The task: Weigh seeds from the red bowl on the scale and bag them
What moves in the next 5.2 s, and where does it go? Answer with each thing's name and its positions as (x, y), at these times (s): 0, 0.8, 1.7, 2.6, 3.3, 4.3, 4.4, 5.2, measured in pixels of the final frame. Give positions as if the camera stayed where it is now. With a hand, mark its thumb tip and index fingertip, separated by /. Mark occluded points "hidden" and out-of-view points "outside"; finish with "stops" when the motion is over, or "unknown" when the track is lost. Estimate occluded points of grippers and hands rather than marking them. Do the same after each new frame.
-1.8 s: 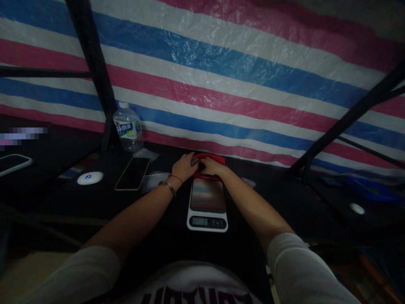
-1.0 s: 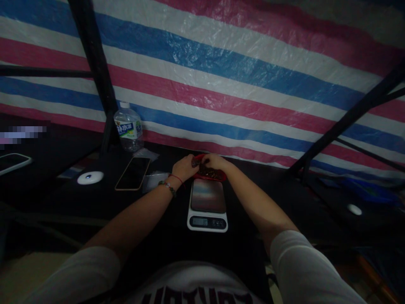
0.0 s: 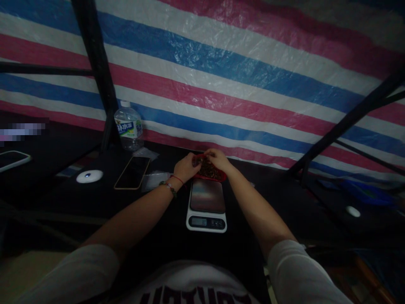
small metal cup: (197, 160) (210, 189) stops
left hand: (201, 165)/(195, 161) (208, 193)/(215, 185) (201, 168)/(198, 158) (205, 176)/(205, 162) (203, 174)/(205, 160) (205, 177)/(206, 162) (204, 177)/(206, 162) (203, 174)/(207, 157)
right hand: (208, 157)/(203, 155) (212, 172)/(211, 169) (211, 172)/(209, 170) (212, 172)/(209, 171) (212, 187)/(208, 186) (213, 183)/(209, 184) (215, 178)/(211, 178) (198, 170)/(197, 169)

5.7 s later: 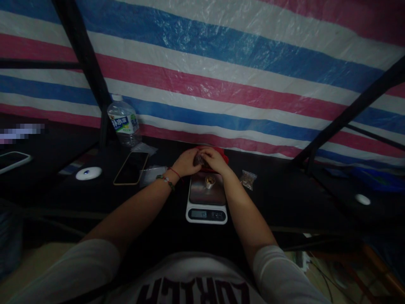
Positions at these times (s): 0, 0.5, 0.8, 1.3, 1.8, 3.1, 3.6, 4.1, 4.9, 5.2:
small metal cup: (210, 182) (210, 182) (210, 182) (210, 170) (206, 155) hidden hidden hidden hidden hidden
small clear zip bag: (198, 158) (196, 158) (196, 157) (195, 156) (199, 157) (197, 169) (219, 197) stops
left hand: (201, 164)/(202, 155) (200, 164)/(200, 155) (201, 163)/(200, 155) (201, 164)/(200, 155) (204, 164)/(203, 154) (200, 159)/(209, 164) (214, 197)/(222, 188) (219, 201)/(222, 190) (212, 183)/(207, 186) (211, 185)/(210, 186)
right hand: (202, 155)/(198, 156) (216, 157)/(207, 156) (218, 174)/(209, 167) (212, 177)/(207, 167) (203, 159)/(202, 151) (218, 171)/(215, 154) (224, 188)/(223, 188) (223, 185)/(221, 179) (226, 180)/(226, 180) (223, 184)/(223, 184)

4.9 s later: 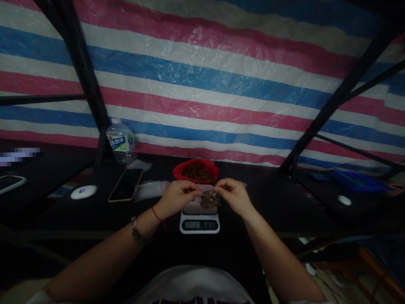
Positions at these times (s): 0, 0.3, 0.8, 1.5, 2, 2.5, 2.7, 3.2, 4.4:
small clear zip bag: (209, 199) hidden (202, 210) (202, 203) (227, 181) stops
left hand: (201, 192)/(198, 195) (201, 194)/(201, 195) (202, 198)/(203, 199) (202, 193)/(198, 195) (198, 184)/(198, 180) (171, 183)/(171, 178) (154, 199)/(159, 178) (156, 197)/(162, 182) (165, 173)/(175, 169)
right hand: (214, 188)/(215, 189) (211, 192)/(212, 192) (205, 197)/(205, 197) (209, 193)/(212, 193) (230, 175)/(232, 170) (223, 189)/(224, 181) (229, 188)/(227, 181) (231, 183)/(230, 172) (224, 180)/(219, 180)

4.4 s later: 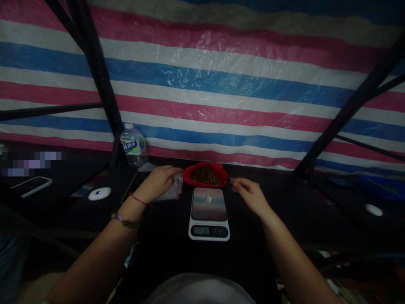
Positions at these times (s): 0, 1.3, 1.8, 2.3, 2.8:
small clear zip bag: (178, 182) (212, 206) (213, 200) (209, 205) (213, 202)
left hand: (174, 176)/(184, 172) (216, 216)/(211, 228) (211, 213)/(208, 222) (216, 213)/(211, 226) (212, 214)/(207, 225)
right hand: (234, 185)/(229, 185) (213, 216)/(215, 222) (214, 210)/(214, 212) (214, 216)/(213, 221) (216, 214)/(217, 220)

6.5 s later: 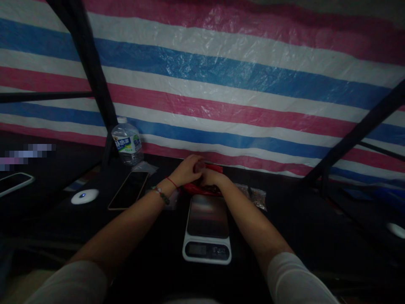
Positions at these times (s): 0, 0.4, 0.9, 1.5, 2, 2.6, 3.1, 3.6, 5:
left hand: (201, 174)/(206, 162) (195, 173)/(199, 163) (201, 181)/(202, 176) (201, 182)/(203, 170) (199, 179)/(198, 174) (198, 176)/(199, 170) (200, 181)/(200, 174) (200, 182)/(201, 175) (198, 180)/(199, 173)
right hand: (200, 185)/(192, 178) (203, 180)/(197, 180) (207, 173)/(202, 171) (202, 176)/(196, 167) (206, 183)/(203, 179) (206, 185)/(202, 183) (205, 173)/(201, 172) (203, 174)/(197, 174) (205, 173)/(200, 173)

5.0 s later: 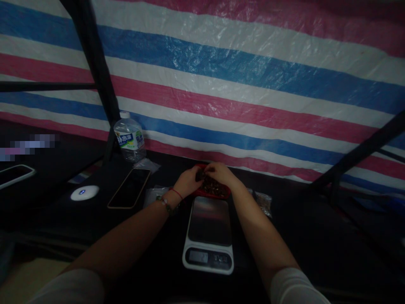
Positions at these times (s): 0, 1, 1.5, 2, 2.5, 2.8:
small metal cup: (200, 175) (215, 197) (212, 214) stops
small clear zip bag: hidden (206, 202) (175, 192) (172, 196) (198, 188) (212, 183)
left hand: (201, 180)/(202, 173) (213, 211)/(225, 191) (183, 203)/(186, 186) (176, 207)/(183, 189) (215, 182)/(221, 168) (216, 192)/(223, 174)
right hand: (208, 173)/(204, 173) (236, 176)/(232, 171) (239, 179)/(235, 174) (238, 178)/(234, 174) (212, 175)/(209, 178) (207, 187)/(207, 181)

